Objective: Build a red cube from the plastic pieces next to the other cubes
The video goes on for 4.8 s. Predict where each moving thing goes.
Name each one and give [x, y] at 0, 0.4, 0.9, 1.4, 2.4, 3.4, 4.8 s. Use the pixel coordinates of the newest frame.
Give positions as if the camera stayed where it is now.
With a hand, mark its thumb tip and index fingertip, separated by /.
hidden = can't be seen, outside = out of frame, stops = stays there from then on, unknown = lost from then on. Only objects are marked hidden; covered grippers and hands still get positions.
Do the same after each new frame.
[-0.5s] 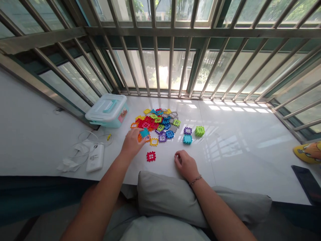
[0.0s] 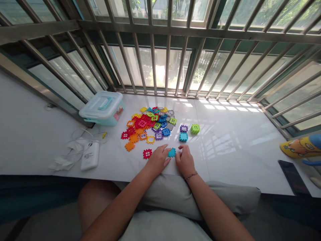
teal square plastic tile: [172, 153] [172, 152] [183, 139] [184, 136] stops
left hand: [169, 158]/[171, 150] [157, 171]/[156, 178] [158, 166]/[155, 174] [158, 166]/[156, 174] [158, 166]/[155, 173] [157, 164]/[155, 171] [125, 140]/[122, 140]
right hand: [179, 153]/[179, 149] [171, 156]/[175, 148] [181, 144]/[189, 140] [184, 140]/[191, 135] [182, 140]/[188, 135] [168, 158]/[172, 161] [169, 156]/[173, 160]

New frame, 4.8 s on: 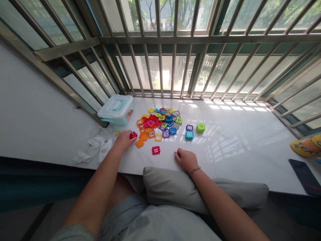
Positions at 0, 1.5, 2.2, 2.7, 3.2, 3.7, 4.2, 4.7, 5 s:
red window-pattern tile: [156, 151] [171, 150] [172, 151] [170, 150] [169, 149] [171, 149] [171, 150] [174, 151] [175, 152]
red square plastic tile: [133, 135] [173, 151] [179, 154] [176, 156] [176, 154] [177, 154] [177, 154] [182, 150] [183, 151]
red square frame tile: hidden [174, 149] [182, 150] [184, 147] [200, 142] [200, 139] stops
left hand: [135, 138]/[132, 137] [172, 157]/[172, 149] [171, 156]/[174, 150] [174, 159]/[175, 158] [173, 158]/[174, 157] [173, 158]/[175, 154] [173, 158]/[175, 153] [176, 162]/[179, 157] [177, 165]/[180, 159]
right hand: [176, 153]/[179, 157] [178, 151]/[178, 149] [190, 149]/[189, 148] [186, 152]/[185, 150] [201, 147]/[203, 145] [203, 143]/[201, 138] [187, 153]/[189, 148] [185, 156]/[184, 149] [184, 155]/[184, 148]

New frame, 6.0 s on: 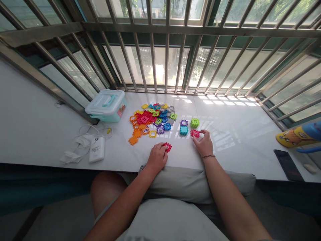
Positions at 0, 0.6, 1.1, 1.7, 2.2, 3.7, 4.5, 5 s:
red window-pattern tile: [168, 147] [167, 147] [167, 147] [174, 148] [172, 148] [190, 139] [195, 132] [195, 132]
left hand: [164, 153]/[168, 150] [165, 153]/[168, 149] [163, 152]/[165, 147] [172, 158]/[174, 154] [171, 155]/[169, 145] [169, 154]/[168, 146] unknown
right hand: [194, 137]/[201, 131] [193, 136]/[199, 129] [194, 136]/[199, 130] [184, 154]/[176, 146] [179, 159]/[173, 155] [189, 145]/[195, 143] [193, 133]/[199, 133] [192, 134]/[197, 133]

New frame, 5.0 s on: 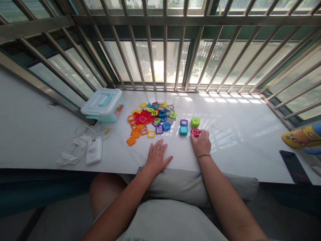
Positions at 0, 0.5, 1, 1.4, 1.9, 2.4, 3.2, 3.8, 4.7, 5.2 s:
left hand: [170, 156]/[167, 145] [170, 156]/[167, 145] [170, 155]/[167, 145] [170, 154]/[167, 145] [168, 154]/[167, 146] [192, 170]/[191, 164] [187, 172]/[188, 172] [154, 132]/[155, 129] [146, 114]/[144, 114] [151, 118]/[148, 120]
right hand: [192, 134]/[198, 133] [192, 134]/[198, 132] [193, 133]/[198, 133] [194, 138]/[195, 144] [191, 142]/[192, 148] [187, 143]/[189, 150] [179, 145]/[183, 154] [181, 150]/[183, 155] stops

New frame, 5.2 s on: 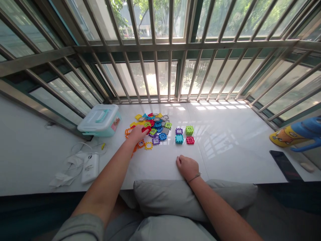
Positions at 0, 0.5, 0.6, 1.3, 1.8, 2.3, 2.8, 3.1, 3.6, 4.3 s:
red square plastic tile: [146, 129] [150, 131] [149, 132] [172, 156] [171, 157] [180, 150] [191, 140] stops
left hand: [148, 130]/[144, 132] [152, 132]/[149, 134] [151, 131]/[149, 133] [167, 157]/[165, 149] [168, 172]/[170, 162] [164, 168]/[165, 160] stops
right hand: [179, 158]/[181, 163] [179, 158]/[181, 163] [179, 158]/[181, 163] [179, 158]/[181, 160] [172, 162]/[173, 158] [180, 155]/[183, 153] [191, 142]/[196, 141] stops

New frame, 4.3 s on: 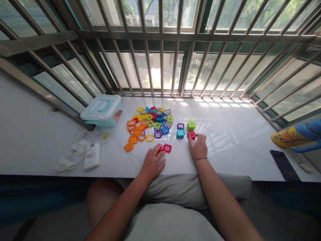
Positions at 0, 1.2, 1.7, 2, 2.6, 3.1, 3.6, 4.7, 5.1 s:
red window-pattern tile: [168, 148] [173, 148] [176, 145] [192, 135] stops
right hand: [190, 138]/[195, 136] [172, 152]/[175, 144] [176, 150]/[179, 143] [191, 138]/[199, 132] [191, 138]/[197, 131] [191, 138]/[196, 131] [199, 134]/[199, 131] [198, 135]/[198, 131] [197, 136]/[198, 133]

